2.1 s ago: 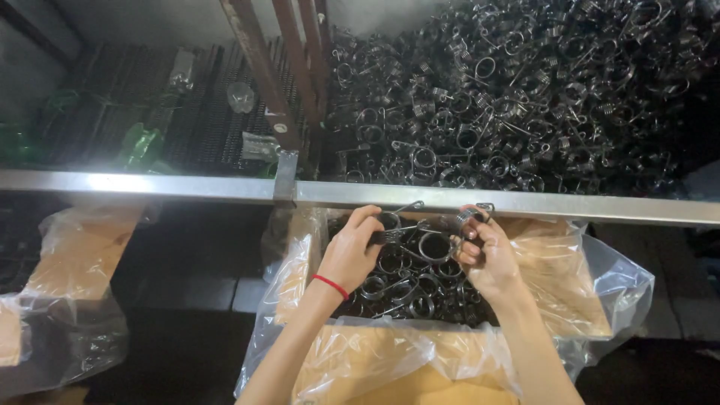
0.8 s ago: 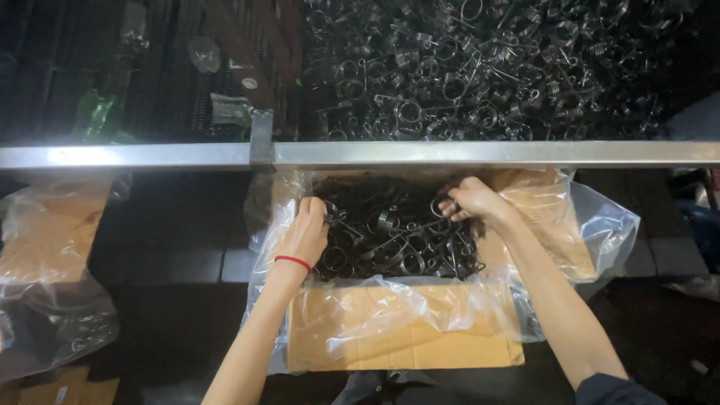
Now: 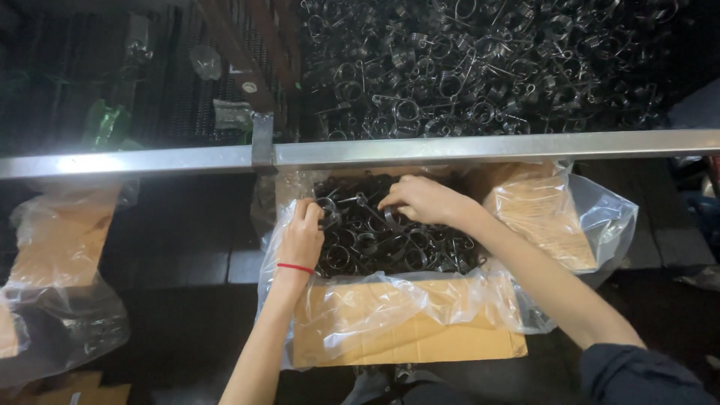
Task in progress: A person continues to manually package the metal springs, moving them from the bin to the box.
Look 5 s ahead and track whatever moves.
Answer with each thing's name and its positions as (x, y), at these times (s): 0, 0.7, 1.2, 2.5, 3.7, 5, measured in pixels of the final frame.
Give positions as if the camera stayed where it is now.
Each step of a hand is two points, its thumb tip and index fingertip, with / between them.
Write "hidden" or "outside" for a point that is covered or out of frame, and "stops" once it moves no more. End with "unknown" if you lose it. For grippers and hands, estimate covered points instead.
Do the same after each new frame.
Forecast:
pair of black torsion springs: (393, 214) (424, 222) hidden hidden hidden hidden
black metal torsion spring: hidden hidden hidden outside (441, 120) (420, 146)
left hand: (317, 216)/(318, 216) (314, 217)/(307, 214) (351, 225)/(352, 206) (349, 214)/(334, 195) (349, 215)/(336, 187) (416, 176)/(406, 175)
right hand: (400, 211)/(386, 211) (425, 215)/(411, 222) (409, 235)/(405, 224) outside (444, 125)/(442, 112) (432, 163)/(414, 104)

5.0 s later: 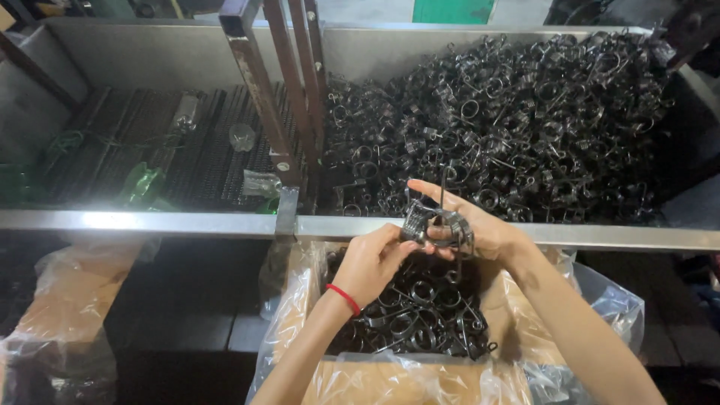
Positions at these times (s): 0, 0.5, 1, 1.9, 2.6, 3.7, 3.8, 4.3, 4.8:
black metal torsion spring: (417, 220) (395, 238) (392, 244) (389, 246) (387, 253) (384, 249) (382, 251) (354, 281) (344, 279)
black metal torsion spring: (452, 231) (410, 255) (412, 262) (446, 258) (430, 265) (432, 270) (431, 277) (424, 281) (398, 285)
left hand: (413, 246)/(405, 245) (390, 254)/(380, 247) (379, 255)/(388, 246) (386, 256)/(378, 236) (385, 265)/(379, 252) (369, 251)/(377, 243) (366, 249)/(373, 234) (346, 278)/(345, 280) (348, 294)/(343, 288)
right hand: (427, 236)/(413, 185) (409, 253)/(405, 185) (421, 258)/(422, 230) (420, 239)/(413, 243) (406, 253)/(403, 266) (417, 256)/(414, 260) (409, 266)/(408, 271) (435, 285)/(417, 275) (407, 287)/(397, 284)

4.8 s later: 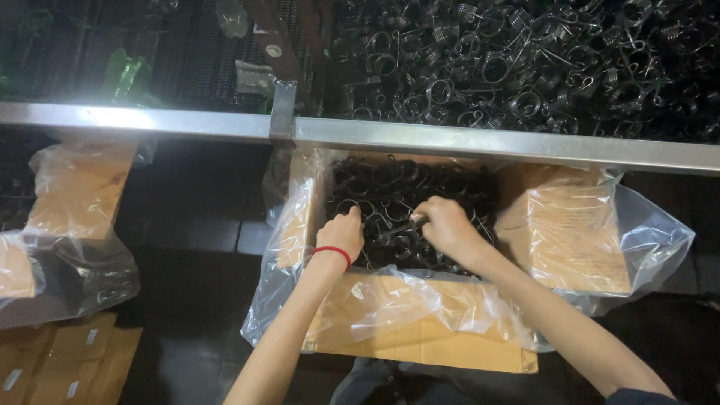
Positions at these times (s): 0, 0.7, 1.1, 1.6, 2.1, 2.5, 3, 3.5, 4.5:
black metal torsion spring: (417, 223) (463, 228) hidden hidden hidden hidden hidden hidden hidden
black metal torsion spring: hidden hidden hidden (462, 5) (483, 210) (488, 228) hidden hidden hidden
black metal torsion spring: hidden hidden hidden hidden hidden hidden hidden outside (506, 66)
left hand: (360, 228)/(355, 220) (388, 235)/(385, 230) (356, 187)/(356, 181) (354, 187)/(346, 195) (362, 192)/(353, 191) (363, 189)/(354, 189) (365, 198)/(355, 197) (363, 199)/(351, 205) (372, 204)/(359, 202)
right hand: (428, 225)/(416, 221) (462, 240)/(464, 231) (463, 78)/(465, 81) outside/(505, 2) (487, 212)/(491, 241) (478, 236)/(490, 264) (427, 116)/(430, 108) outside (509, 70)/(515, 78)

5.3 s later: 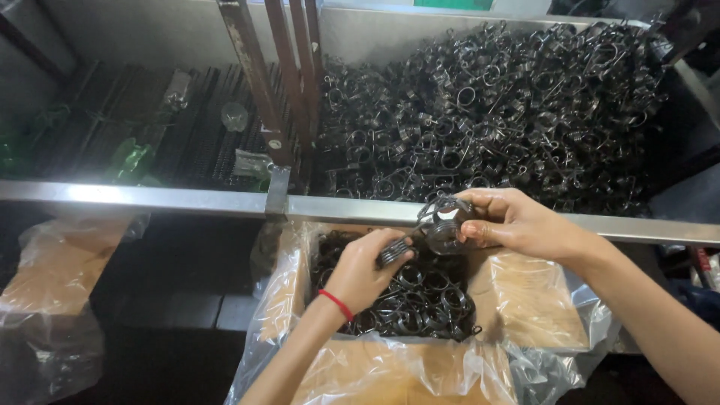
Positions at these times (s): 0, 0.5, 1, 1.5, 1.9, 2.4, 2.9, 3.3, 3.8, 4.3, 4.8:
black metal torsion spring: (446, 225) (458, 226) (485, 249) (452, 267) hidden hidden hidden hidden hidden hidden hidden
black metal torsion spring: (394, 252) (373, 255) hidden hidden hidden hidden hidden hidden hidden hidden hidden
left hand: (412, 257)/(409, 240) (406, 266)/(375, 251) (438, 304)/(418, 268) (358, 294)/(332, 270) (357, 312)/(340, 280) (419, 314)/(416, 269) (376, 281)/(374, 249) (321, 255)/(313, 235) stops
right hand: (453, 229)/(445, 230) (463, 233)/(457, 220) (482, 269)/(482, 256) (449, 281)/(452, 284) (475, 290)/(474, 295) (476, 278)/(478, 271) (435, 160)/(441, 165) (394, 126)/(400, 132) (394, 128)/(399, 111) (510, 88)/(494, 85) (392, 141)/(405, 141)

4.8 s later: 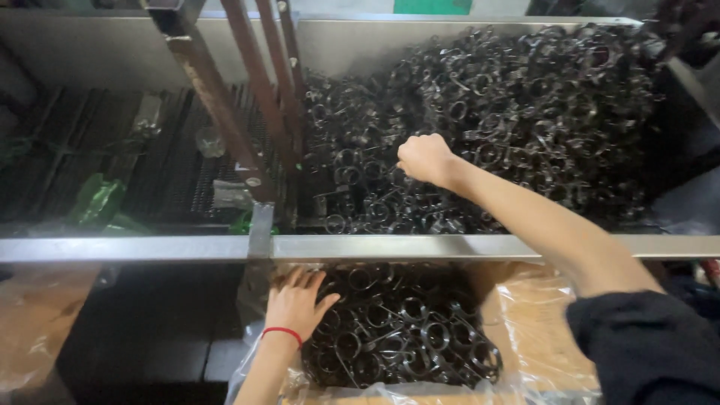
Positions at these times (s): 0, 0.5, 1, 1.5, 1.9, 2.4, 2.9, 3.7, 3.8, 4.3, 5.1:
black metal torsion spring: hidden hidden (466, 176) (463, 303) hidden hidden hidden hidden hidden hidden hidden
black metal torsion spring: hidden hidden hidden hidden hidden hidden (381, 116) (393, 163) (380, 185) hidden hidden
left hand: (336, 296)/(320, 274) (339, 297)/(326, 276) (340, 295)/(328, 276) (343, 298)/(332, 278) (344, 293)/(333, 274) (337, 294)/(317, 288) (339, 302)/(315, 299) (339, 298)/(317, 295) (338, 300)/(316, 296) (339, 299)/(317, 299) (302, 288)/(303, 278)
right hand: (398, 164)/(411, 162) (406, 133)/(410, 138) (479, 180)/(476, 188) (462, 299)/(462, 300) (481, 303)/(478, 299) (380, 208)/(376, 197) (391, 97)/(398, 100) (405, 164)/(406, 160) (390, 183)/(392, 186) (371, 217)/(377, 215) (358, 297)/(358, 301)

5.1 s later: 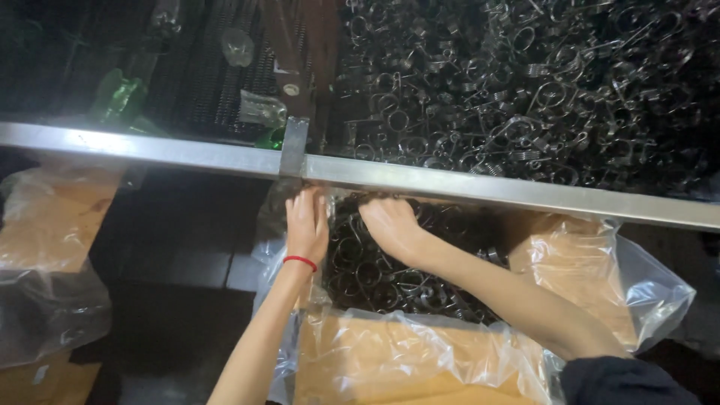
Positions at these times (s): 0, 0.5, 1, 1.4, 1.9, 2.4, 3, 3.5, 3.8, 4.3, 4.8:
left hand: (322, 199)/(323, 190) (340, 218)/(341, 200) (343, 227)/(342, 227) (343, 235)/(334, 215) (334, 180)/(323, 200) (339, 200)/(321, 189) (336, 202)/(318, 194) (338, 202)/(320, 195) (338, 203)/(321, 198) stops
right hand: (376, 217)/(375, 221) (376, 221)/(378, 223) (370, 215)/(359, 209) (372, 199)/(367, 201) (358, 205)/(358, 215) (398, 90)/(405, 98) outside/(460, 13) (487, 105)/(494, 105) (429, 81)/(430, 85) (385, 55)/(373, 45) (385, 121)/(364, 126)

